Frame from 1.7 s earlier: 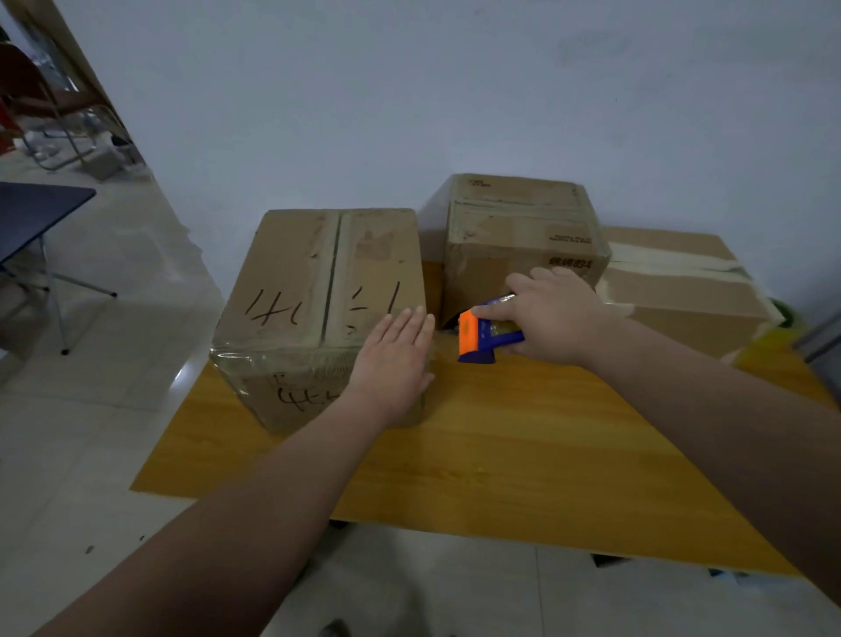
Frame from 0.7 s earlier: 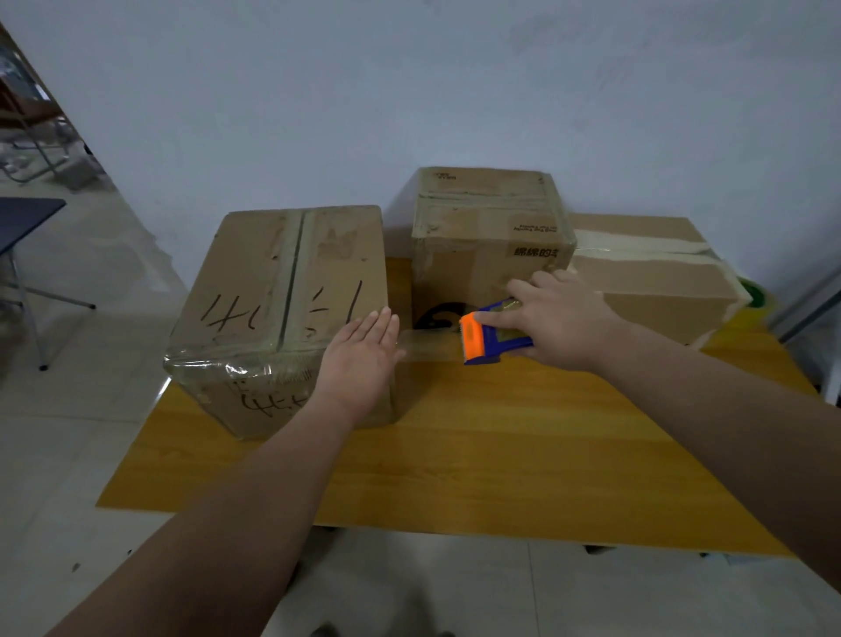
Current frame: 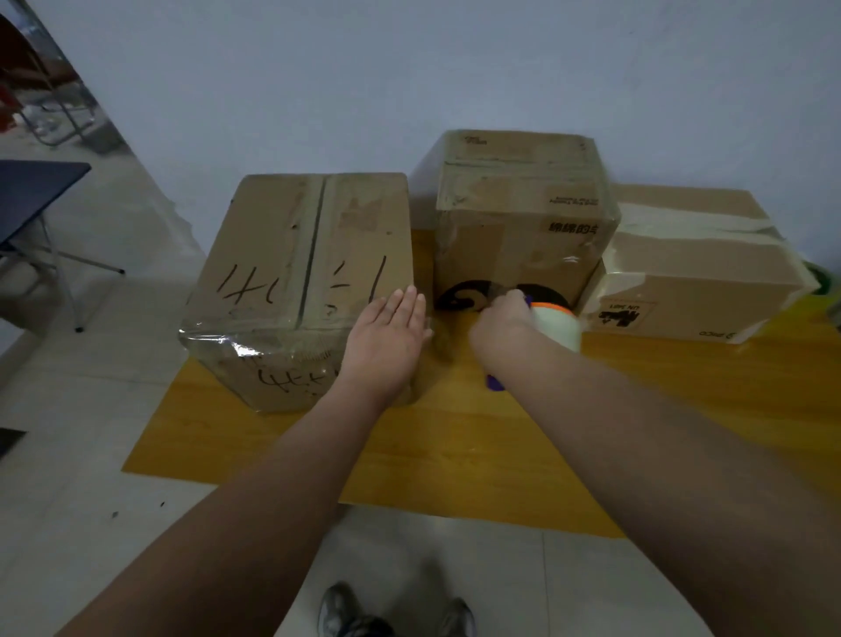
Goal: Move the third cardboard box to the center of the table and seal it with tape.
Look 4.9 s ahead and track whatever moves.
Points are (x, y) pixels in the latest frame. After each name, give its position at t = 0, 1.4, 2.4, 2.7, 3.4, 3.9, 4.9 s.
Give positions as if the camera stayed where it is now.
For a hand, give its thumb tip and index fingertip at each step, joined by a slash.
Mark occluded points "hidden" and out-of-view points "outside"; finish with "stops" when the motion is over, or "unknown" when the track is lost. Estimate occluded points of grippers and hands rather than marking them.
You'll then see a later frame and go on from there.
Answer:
blue and orange tape dispenser: (541, 335) (487, 405) stops
left hand: (425, 325)/(420, 281) (442, 333)/(417, 282) (388, 334)/(383, 285) (390, 339)/(383, 286) (390, 338)/(385, 284) (392, 341)/(387, 286) (327, 357)/(315, 303)
right hand: (505, 364)/(495, 341) (454, 322)/(469, 317) (442, 336)/(448, 326) (427, 355)/(416, 339) (396, 361)/(410, 337) (397, 364)/(414, 314) (400, 364)/(391, 309)

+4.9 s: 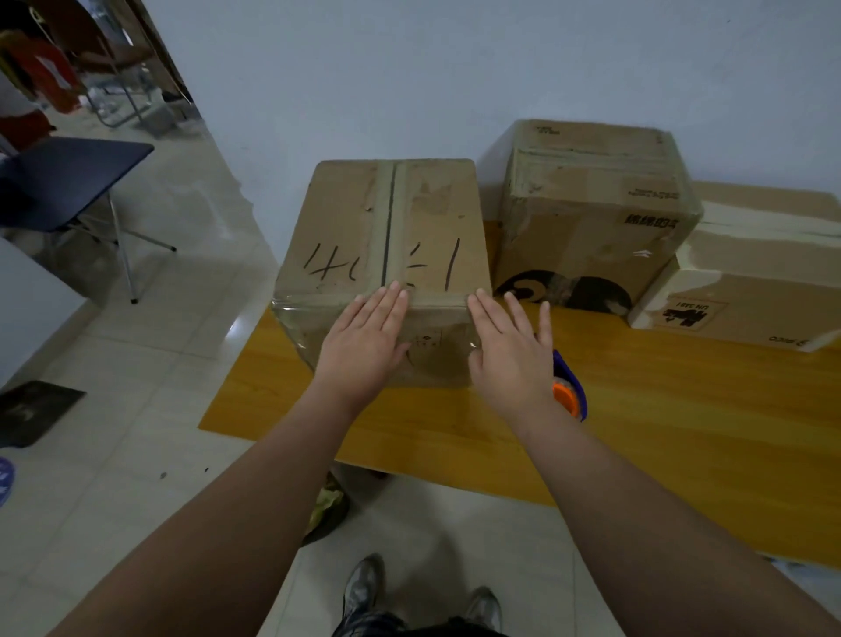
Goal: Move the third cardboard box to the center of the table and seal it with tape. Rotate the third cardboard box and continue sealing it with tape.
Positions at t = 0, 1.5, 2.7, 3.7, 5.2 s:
cardboard box with handwritten marks: (386, 265) (390, 259) (387, 259) (393, 266) (334, 260)
left hand: (412, 331)/(403, 279) (353, 328)/(355, 255) (450, 307)/(446, 254) (311, 304)/(309, 280) (288, 349)/(314, 280)
right hand: (478, 343)/(473, 289) (355, 324)/(370, 273) (485, 326)/(500, 282) (493, 272)/(478, 302) (389, 263)/(422, 286)

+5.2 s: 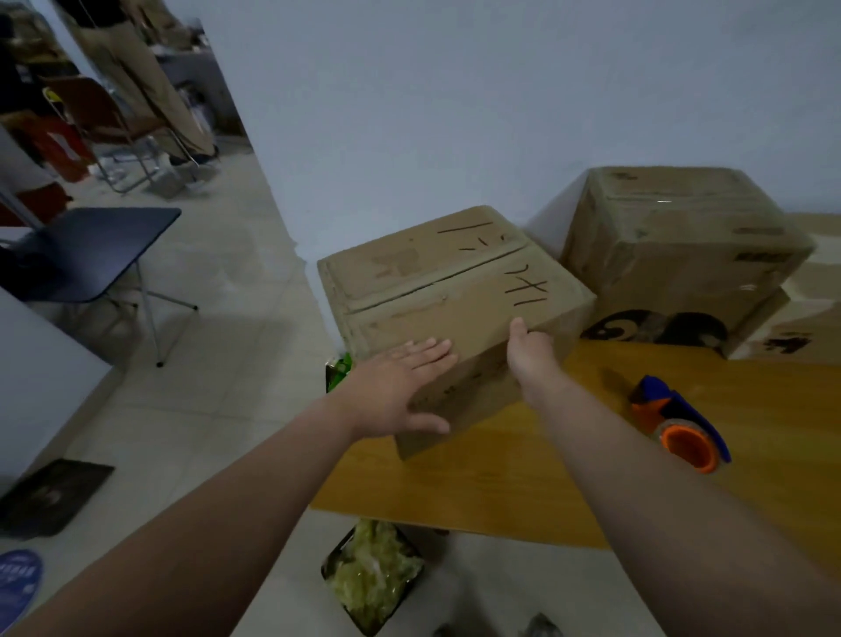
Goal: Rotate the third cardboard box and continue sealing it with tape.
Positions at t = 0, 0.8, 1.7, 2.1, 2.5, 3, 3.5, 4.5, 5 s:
cardboard box with handwritten marks: (447, 318) (502, 294) (507, 302) stops
blue and orange tape dispenser: (678, 427) (687, 427) (680, 385) (605, 404) (552, 364) (527, 335) (536, 336) (523, 326) (527, 326)
left hand: (454, 421)/(464, 345) (652, 343)/(663, 306) (642, 337)/(628, 368) (535, 371)/(538, 378) (429, 337)/(430, 342) (373, 312)/(360, 340) (392, 322)/(373, 340) (421, 347)/(418, 377) (418, 343)/(397, 364)
right hand: (519, 319)/(542, 338) (690, 428)/(698, 389) (667, 405)/(659, 340) (591, 412)/(584, 335) (538, 387)/(526, 300) (532, 345)/(505, 279) (535, 337)/(511, 280) (531, 330)/(505, 281) (530, 330)/(506, 281)

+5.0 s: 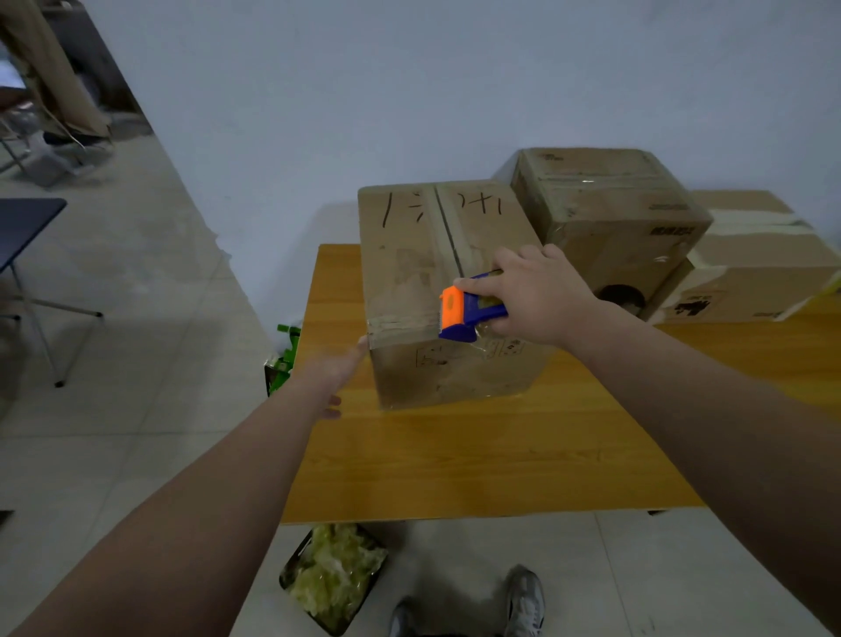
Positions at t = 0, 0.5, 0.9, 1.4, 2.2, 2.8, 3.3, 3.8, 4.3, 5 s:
cardboard box with handwritten marks: (449, 289) (449, 289) (449, 289) (448, 288) (453, 285) (457, 283) (455, 283) (455, 281) (458, 281) (465, 277)
blue and orange tape dispenser: (477, 311) (477, 312) (478, 311) (475, 308) (482, 307) (586, 291) (585, 291) (631, 282) (661, 284) (671, 290)
left hand: (364, 336)/(343, 360) (360, 340)/(363, 337) (370, 355)/(361, 297) (385, 371)/(390, 299) (408, 330)/(421, 288) (410, 325)/(413, 293) (513, 335)/(509, 279) (508, 325)/(507, 282) (512, 326)/(506, 284) (578, 314)/(583, 273)
right hand: (478, 313)/(450, 265) (480, 314)/(454, 265) (480, 315)/(453, 265) (478, 314)/(451, 262) (488, 323)/(447, 274) (566, 309)/(526, 257) (561, 310)/(521, 260) (623, 313)/(585, 258) (644, 304)/(610, 258) (638, 311)/(607, 265)

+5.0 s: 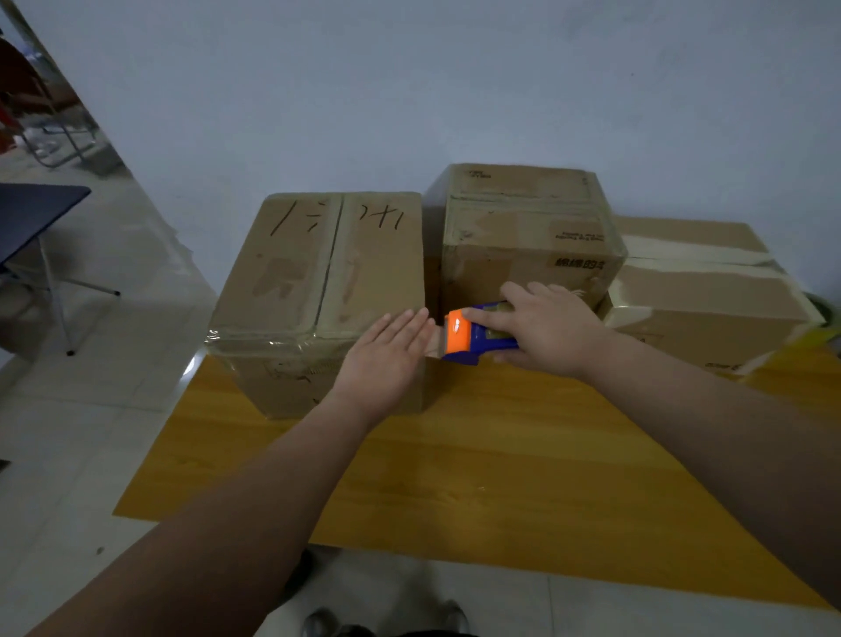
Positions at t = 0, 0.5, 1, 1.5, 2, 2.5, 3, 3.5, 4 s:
blue and orange tape dispenser: (484, 334) (473, 347) (532, 414) (468, 433) stops
left hand: (421, 347)/(434, 303) (409, 344)/(435, 303) (414, 346)/(433, 305) (416, 364)/(423, 319) (418, 368)/(421, 315) (390, 346)/(390, 295) (393, 351)/(390, 296) (385, 349)/(389, 296) (390, 358)/(388, 302)
right hand: (486, 351)/(458, 297) (468, 355)/(451, 317) (503, 406)/(505, 377) (458, 416)/(478, 424) (456, 364)/(472, 305) (423, 372)/(425, 338) (408, 354)/(422, 348) (417, 340)/(398, 317) (394, 367)/(398, 316)

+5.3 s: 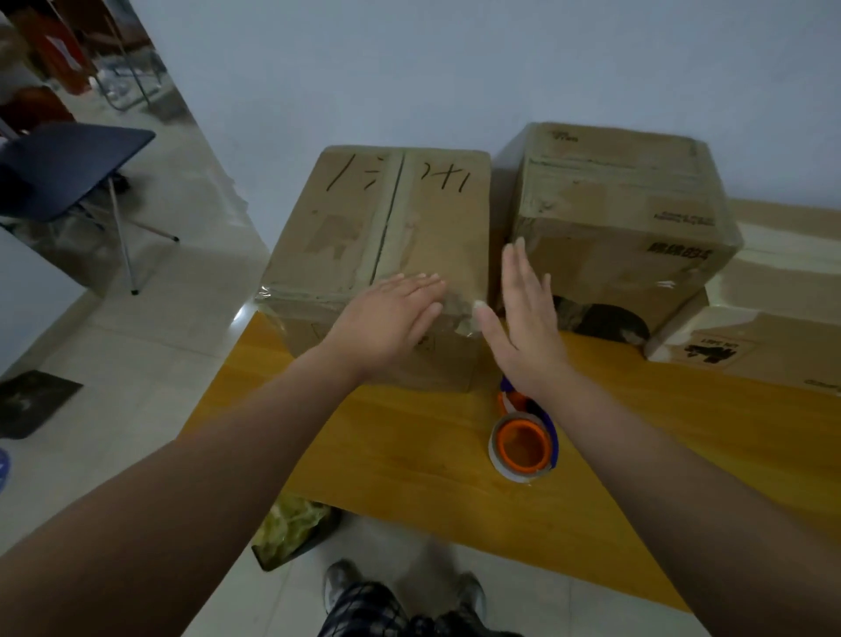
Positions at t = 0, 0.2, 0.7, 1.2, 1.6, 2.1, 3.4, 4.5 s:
cardboard box with handwritten marks: (384, 263) (383, 258) (381, 258) (372, 258) (374, 255) (352, 260) (351, 260) (326, 265)
left hand: (440, 301)/(443, 270) (446, 299)/(454, 265) (429, 331)/(428, 279) (364, 285)/(384, 251) (368, 321)/(377, 255) (305, 280)/(331, 260) (286, 344)/(307, 273) (370, 267)/(382, 228)
right hand: (474, 299)/(505, 241) (437, 296)/(443, 260) (441, 349)/(455, 268) (381, 275)/(397, 240) (366, 314)/(402, 283) (334, 261)/(363, 235) (414, 271)/(486, 270) (411, 284)/(445, 265)

